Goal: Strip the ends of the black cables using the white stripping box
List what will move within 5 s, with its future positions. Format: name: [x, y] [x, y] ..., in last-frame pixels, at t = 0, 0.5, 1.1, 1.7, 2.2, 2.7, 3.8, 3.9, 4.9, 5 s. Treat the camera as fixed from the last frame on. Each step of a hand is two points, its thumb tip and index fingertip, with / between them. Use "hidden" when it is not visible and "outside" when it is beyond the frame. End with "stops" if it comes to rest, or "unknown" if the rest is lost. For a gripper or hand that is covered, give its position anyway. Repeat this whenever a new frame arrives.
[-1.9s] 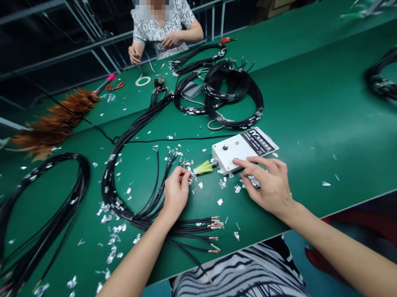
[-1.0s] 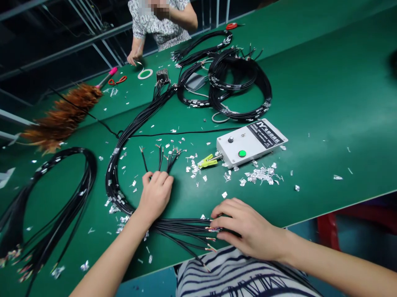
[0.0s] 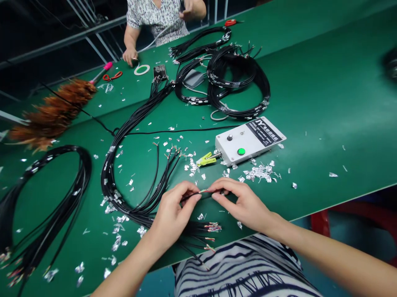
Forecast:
black cable: [189, 196] [186, 193] [185, 192] [184, 192] [186, 190] [189, 187] [187, 168] [187, 167] [171, 172] [167, 170]
left hand: [199, 193]/[200, 198] [196, 188]/[199, 194] [194, 187]/[196, 195] [192, 189]/[195, 195] [194, 184]/[195, 186] [198, 182]/[200, 188] [195, 163]/[196, 168] [195, 162]/[195, 168] [175, 172]/[179, 168] [169, 177]/[174, 176]
right hand: [213, 193]/[207, 194] [196, 187]/[197, 184] [191, 187]/[195, 186] [192, 185]/[195, 185] [195, 185]/[199, 191] [201, 181]/[208, 187] [209, 155]/[210, 158] [209, 156]/[209, 158] [236, 187]/[224, 184] [220, 221]/[207, 217]

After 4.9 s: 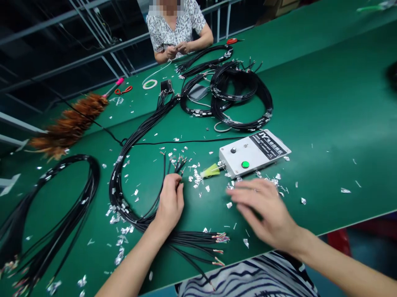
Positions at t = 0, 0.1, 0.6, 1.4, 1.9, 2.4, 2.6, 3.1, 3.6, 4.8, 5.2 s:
black cable: hidden hidden hidden [190, 214] [187, 211] [187, 210] [187, 208] [186, 210] [185, 210] [189, 205] [189, 186]
left hand: [180, 184]/[183, 180] [173, 188]/[179, 187] [175, 203]/[179, 205] [197, 210]/[200, 215] [194, 207]/[198, 212] [195, 205]/[197, 214] [195, 203]/[197, 210] [195, 205]/[196, 212] [194, 204]/[195, 210] [200, 201]/[199, 205] [199, 184]/[197, 189]
right hand: [241, 202]/[228, 199] [225, 239]/[211, 233] [224, 242]/[216, 247] [209, 211]/[205, 210] [203, 203]/[197, 199] [203, 208]/[196, 207] [204, 206]/[198, 196] [194, 203]/[196, 202] [194, 208]/[195, 201] [204, 201]/[203, 197] [212, 175]/[212, 171]

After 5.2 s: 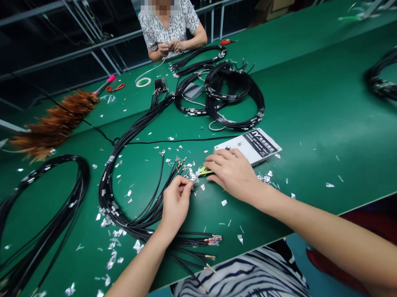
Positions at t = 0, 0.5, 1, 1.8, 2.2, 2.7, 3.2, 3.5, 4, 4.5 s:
black cable: [184, 186] [186, 179] [187, 178] [174, 183] hidden hidden hidden hidden hidden hidden
black cable: hidden hidden hidden hidden hidden [194, 219] [194, 209] stops
left hand: [194, 183]/[192, 188] [194, 175]/[193, 179] [195, 174]/[193, 178] [180, 180]/[183, 179] [160, 181]/[161, 182] [192, 221]/[194, 227] [202, 206]/[204, 211] [200, 206]/[204, 210] [198, 204]/[201, 208] [203, 204]/[204, 198]
right hand: [207, 174]/[207, 170] [208, 166]/[211, 170] [209, 169]/[208, 167] [240, 188]/[236, 191] [218, 248]/[207, 253] [223, 211]/[216, 215] [213, 201]/[209, 201] [204, 203]/[206, 203] [203, 207]/[204, 204] [200, 201]/[201, 205]

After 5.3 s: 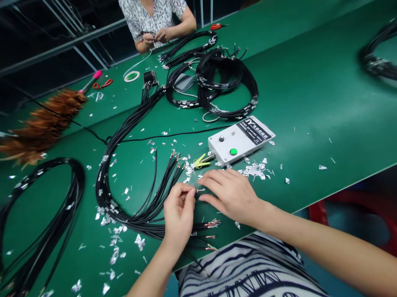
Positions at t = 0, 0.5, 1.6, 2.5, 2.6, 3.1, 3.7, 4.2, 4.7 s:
black cable: [186, 195] [180, 179] [183, 172] [180, 172] [179, 174] [173, 183] hidden hidden hidden
black cable: hidden hidden hidden hidden hidden hidden [170, 192] [180, 198] [172, 184]
left hand: [195, 189]/[196, 194] [189, 172]/[186, 178] [189, 166]/[188, 170] [188, 167]/[185, 172] [185, 168]/[183, 173] [177, 189]/[180, 186] [168, 198]/[176, 195] [172, 207]/[183, 203] [166, 193]/[170, 182]
right hand: [199, 191]/[201, 186] [205, 160]/[201, 159] [204, 157]/[206, 162] [244, 161]/[238, 166] [244, 161]/[239, 165] [212, 241]/[209, 234] [207, 232]/[207, 231] [192, 189]/[193, 196] [205, 239]/[202, 239]

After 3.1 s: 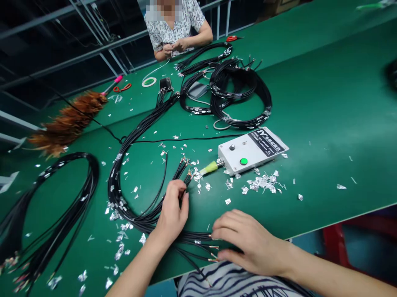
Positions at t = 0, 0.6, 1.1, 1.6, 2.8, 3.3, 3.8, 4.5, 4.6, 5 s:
black cable: hidden [178, 194] [188, 201] [180, 187] hidden hidden hidden hidden hidden hidden
left hand: [185, 193]/[188, 190] [175, 200]/[184, 199] [180, 210]/[190, 207] [174, 195]/[178, 185] [202, 207]/[207, 212] [202, 206]/[205, 215] [201, 205]/[203, 211] [204, 207]/[206, 205] [207, 208]/[210, 200] [198, 200]/[196, 203]
right hand: [218, 249]/[214, 242] [212, 240]/[213, 239] [201, 194]/[201, 201] [210, 247]/[206, 246] [215, 222]/[209, 221] [206, 199]/[206, 200] [209, 199]/[208, 205] [202, 204]/[205, 210] stops

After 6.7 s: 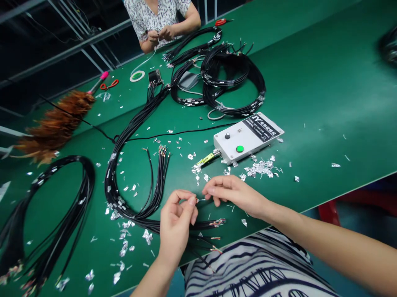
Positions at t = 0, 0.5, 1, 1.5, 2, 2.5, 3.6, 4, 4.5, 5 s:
black cable: [188, 203] [191, 214] [190, 205] [190, 197] [189, 189] [187, 181] [188, 167] [188, 167] [175, 171] hidden
left hand: [196, 195]/[194, 201] [200, 208]/[200, 214] [201, 202]/[196, 188] [198, 192]/[195, 194] [198, 185]/[198, 189] [195, 177]/[194, 181] [197, 162]/[194, 166] [197, 163]/[194, 167] [184, 168]/[181, 169] [163, 183]/[165, 185]
right hand: [205, 192]/[205, 196] [203, 217]/[206, 220] [194, 204]/[202, 210] [200, 197]/[205, 201] [208, 181]/[208, 179] [209, 162]/[211, 165] [212, 154]/[210, 162] [251, 154]/[245, 159] [249, 163]/[244, 168] [221, 216]/[217, 219]

